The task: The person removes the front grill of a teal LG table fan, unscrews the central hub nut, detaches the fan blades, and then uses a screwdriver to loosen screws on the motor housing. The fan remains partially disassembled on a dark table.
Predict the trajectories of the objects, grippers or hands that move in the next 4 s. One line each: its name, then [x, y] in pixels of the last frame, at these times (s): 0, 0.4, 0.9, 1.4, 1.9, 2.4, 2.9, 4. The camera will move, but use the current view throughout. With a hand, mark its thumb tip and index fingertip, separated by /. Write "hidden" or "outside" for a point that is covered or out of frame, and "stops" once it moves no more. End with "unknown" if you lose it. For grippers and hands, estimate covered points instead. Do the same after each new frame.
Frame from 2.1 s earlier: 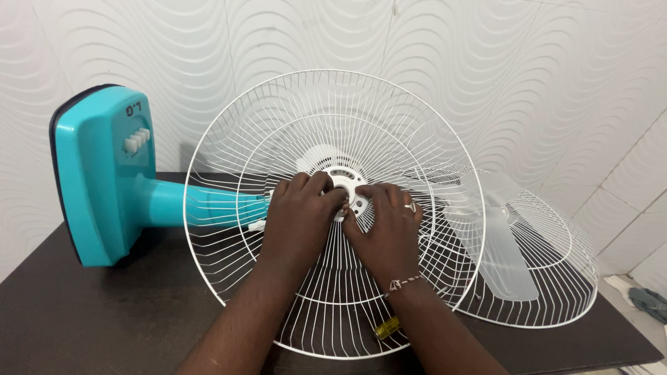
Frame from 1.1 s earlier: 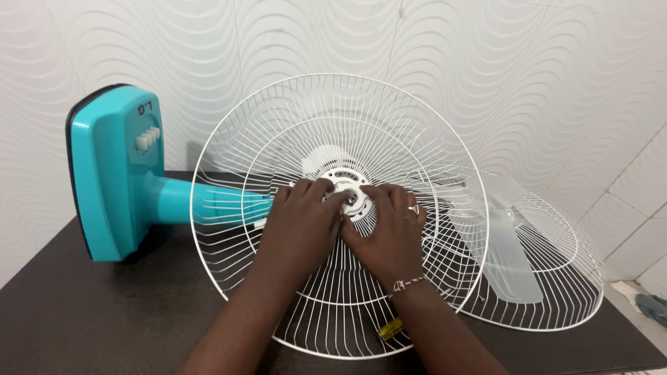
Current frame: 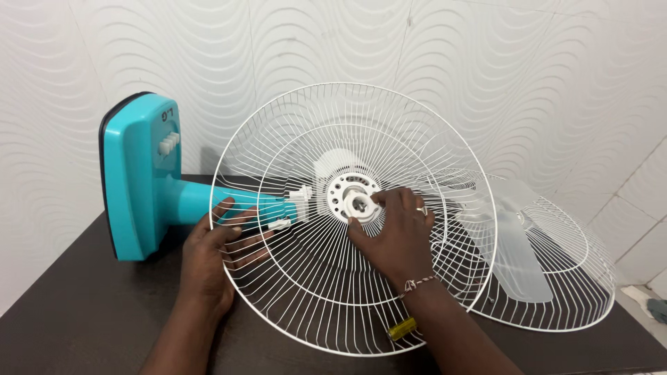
white wire rear fan grill: [353, 211] [351, 214] [342, 216] [340, 216] [337, 216] [337, 218] [345, 216] [346, 230]
white plastic hub nut: [361, 206] [361, 207] [433, 183] [534, 210] [528, 235] hidden hidden hidden
left hand: [234, 232]/[232, 201] [230, 232]/[230, 200] [226, 229]/[228, 202] [226, 226]/[227, 202] [223, 221]/[227, 202] [218, 221]/[226, 202] [210, 219]/[233, 219] [197, 210]/[241, 217]
right hand: [352, 226]/[378, 201] [352, 228]/[378, 202] [422, 206]/[454, 181] [529, 220]/[549, 221] [531, 245]/[542, 229] [473, 214]/[490, 209] [481, 212]/[482, 213] [485, 199]/[476, 206]

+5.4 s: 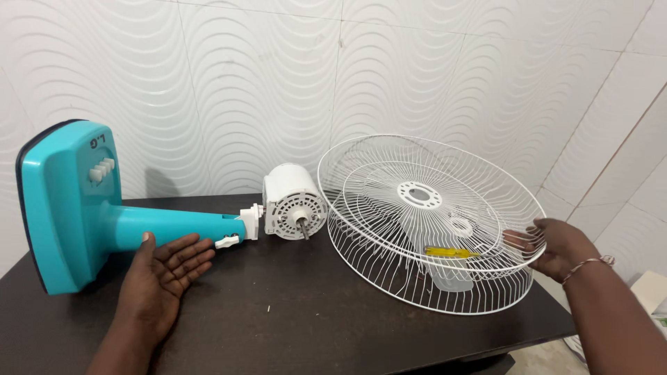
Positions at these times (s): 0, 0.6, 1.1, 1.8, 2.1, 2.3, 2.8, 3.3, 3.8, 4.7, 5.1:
yellow screwdriver: [452, 253] [452, 253] [445, 248] [457, 195] [324, 283] [318, 275] [319, 254] [311, 242] [306, 259] [285, 268] [301, 220]
teal table fan body with white motor: [153, 228] [153, 228] [153, 228] [153, 228] [153, 228] [153, 228] [153, 228] [153, 228] [153, 228] [138, 238] [131, 237]
left hand: [144, 232]/[197, 238] [145, 231]/[198, 238] [151, 230]/[200, 237] [226, 255]/[231, 258] [240, 264]/[235, 263] [247, 269]/[243, 268] [254, 275]/[255, 262] [253, 272]/[251, 265] [252, 270]/[254, 249] [289, 277]/[249, 210] [290, 267]/[248, 193]
right hand: [540, 224]/[527, 230] [570, 208]/[560, 213] [449, 252]/[444, 235] [446, 205]/[446, 183] [308, 291]/[308, 262] [306, 279]/[313, 255] [311, 255]/[314, 231] [306, 247]/[303, 228] [307, 264]/[294, 244] [276, 264]/[267, 247] [267, 216]/[268, 213]

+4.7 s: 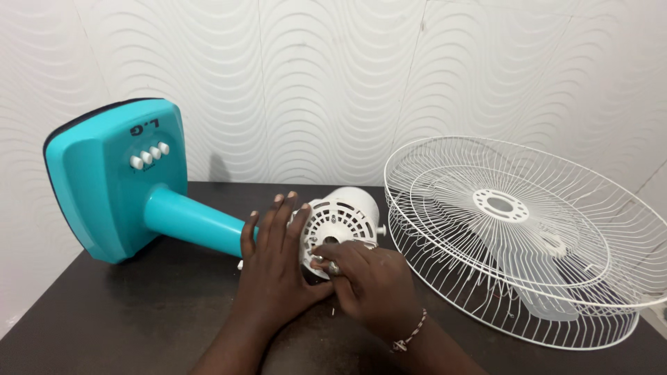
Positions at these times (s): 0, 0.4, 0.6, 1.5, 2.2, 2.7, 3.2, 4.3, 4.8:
yellow screwdriver: [333, 269] [353, 219] [380, 189] [406, 167] [426, 147] [394, 152] [391, 154] [379, 148] [374, 150]
teal table fan body with white motor: [192, 222] [184, 221] [177, 216] [191, 208] [192, 211] [191, 208] [191, 208] [191, 209] [190, 213]
left hand: [339, 281]/[305, 205] [343, 273]/[305, 188] [344, 268]/[317, 180] [359, 245]/[328, 176] [394, 233]/[351, 173] [392, 231]/[359, 176] [393, 233]/[357, 182] [397, 213]/[358, 181] [395, 222]/[350, 181]
right hand: [330, 268]/[322, 250] [326, 216]/[326, 212] [347, 182]/[344, 185] [385, 158]/[384, 184] [429, 106]/[428, 93] [400, 118]/[405, 103] [396, 122]/[398, 106] [368, 130]/[381, 99] [364, 132]/[372, 100]

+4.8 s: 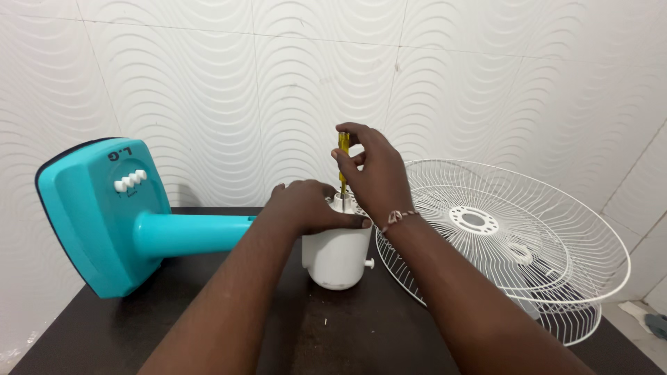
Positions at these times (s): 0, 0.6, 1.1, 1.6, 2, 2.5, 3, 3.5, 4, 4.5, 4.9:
yellow screwdriver: [344, 170] [341, 169] [342, 169] [344, 171] [347, 168] [339, 165] [341, 166] [346, 168] [337, 170] [343, 160] [349, 157]
left hand: [367, 231]/[328, 200] [361, 229]/[326, 193] [359, 228]/[323, 191] [363, 226]/[327, 197] [362, 225]/[327, 193] [359, 226]/[325, 191] [361, 226]/[324, 195] [364, 226]/[325, 190] [363, 228]/[325, 195] [350, 227]/[334, 194] [354, 218]/[340, 196]
right hand: [334, 155]/[340, 128] [333, 155]/[337, 129] [335, 155]/[338, 127] [340, 157]/[339, 127] [335, 161]/[346, 129] [334, 159]/[333, 126] [335, 157]/[336, 122] [344, 154]/[347, 124] [332, 156]/[325, 123] [327, 157]/[335, 129] [333, 153]/[342, 124]

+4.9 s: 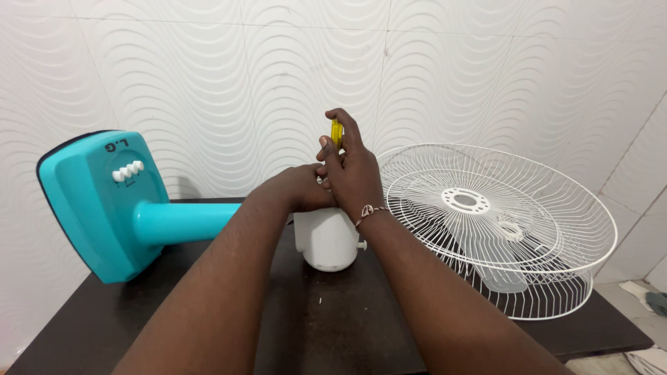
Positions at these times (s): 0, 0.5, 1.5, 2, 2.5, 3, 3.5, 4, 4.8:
yellow screwdriver: [336, 144] [335, 147] [325, 156] [328, 154] [330, 156] [329, 157] [329, 159] [327, 158] [334, 157]
left hand: [344, 204]/[331, 184] [344, 207]/[321, 175] [352, 212]/[316, 187] stops
right hand: [320, 140]/[328, 112] [319, 139]/[329, 112] [308, 148]/[314, 118] [310, 146]/[319, 112] [316, 142]/[329, 122] [316, 141]/[323, 119] [315, 145]/[319, 124] [317, 142]/[315, 117] [319, 150]/[321, 119]

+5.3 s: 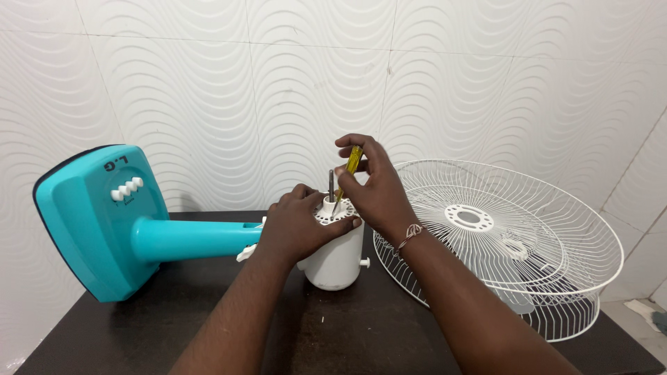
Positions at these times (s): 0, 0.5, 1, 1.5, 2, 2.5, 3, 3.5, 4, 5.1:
yellow screwdriver: [347, 177] [362, 178] [361, 191] stops
left hand: [357, 227]/[326, 202] [355, 221]/[325, 202] [333, 222]/[331, 208] [337, 223]/[334, 216] [338, 215]/[317, 224] [339, 214]/[318, 217] [338, 215]/[317, 216] [340, 208]/[318, 218] [336, 217]/[324, 212] [274, 233]/[262, 238]
right hand: [337, 173]/[339, 141] [362, 159]/[371, 149] [352, 187]/[368, 184] [351, 191]/[364, 184] stops

